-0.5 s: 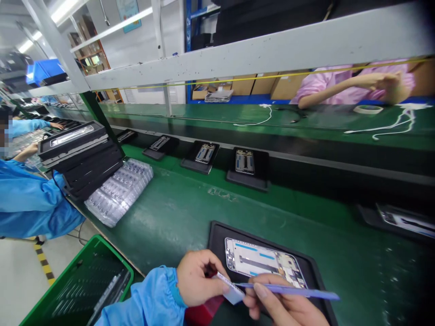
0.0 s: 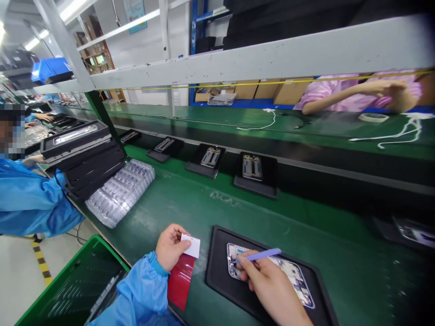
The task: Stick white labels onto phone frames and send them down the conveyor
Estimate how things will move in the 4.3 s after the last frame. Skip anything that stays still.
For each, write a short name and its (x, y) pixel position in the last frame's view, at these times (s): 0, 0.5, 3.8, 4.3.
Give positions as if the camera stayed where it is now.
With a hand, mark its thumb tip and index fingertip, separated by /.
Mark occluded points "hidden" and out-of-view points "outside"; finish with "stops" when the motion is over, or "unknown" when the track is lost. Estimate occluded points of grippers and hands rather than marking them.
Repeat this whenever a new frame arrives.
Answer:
purple tweezers: hidden (257, 256) outside (271, 296)
black tray with phone frame: (266, 279) (266, 279) (270, 289) (255, 289)
left hand: (192, 240)/(186, 234) (192, 240)/(186, 234) outside/(277, 312) (255, 296)/(252, 282)

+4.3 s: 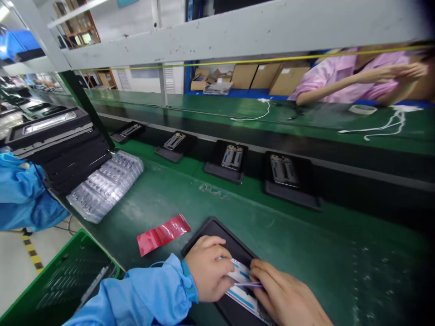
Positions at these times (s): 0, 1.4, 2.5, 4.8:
purple tweezers: (249, 284) (243, 280) (277, 282) outside
black tray with phone frame: (235, 279) (233, 276) (236, 278) outside
black tray with phone frame: (290, 177) (290, 177) (290, 177) outside
left hand: (234, 286)/(232, 272) (234, 283)/(235, 261) (233, 282)/(235, 263) outside
right hand: (255, 279)/(248, 272) (254, 278)/(246, 268) (258, 276)/(252, 274) outside

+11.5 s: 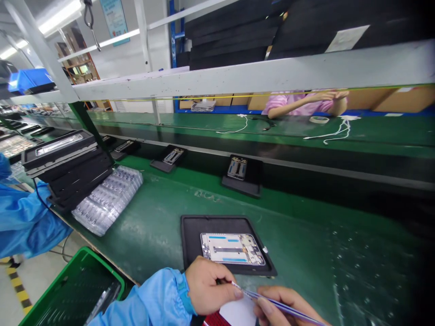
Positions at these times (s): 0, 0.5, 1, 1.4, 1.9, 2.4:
purple tweezers: hidden (283, 254) (292, 275) (247, 252) (245, 251) (248, 262)
white label sheet: (239, 308) (201, 262) (202, 250) stops
left hand: (242, 294)/(239, 292) (196, 249)/(198, 250) (200, 238)/(200, 240) stops

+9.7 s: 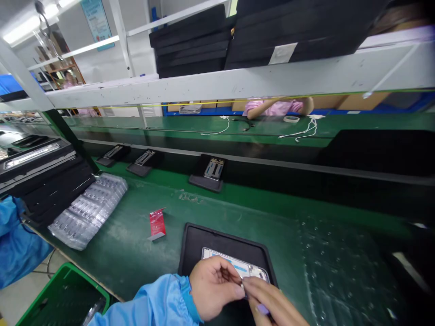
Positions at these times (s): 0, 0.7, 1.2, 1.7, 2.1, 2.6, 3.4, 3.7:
purple tweezers: hidden hidden hidden (241, 291) (236, 266) (236, 267) (234, 268) (234, 274)
left hand: (250, 294)/(238, 277) (236, 292)/(238, 276) (234, 289)/(243, 276) (230, 278)/(237, 260) (230, 276)/(230, 251) stops

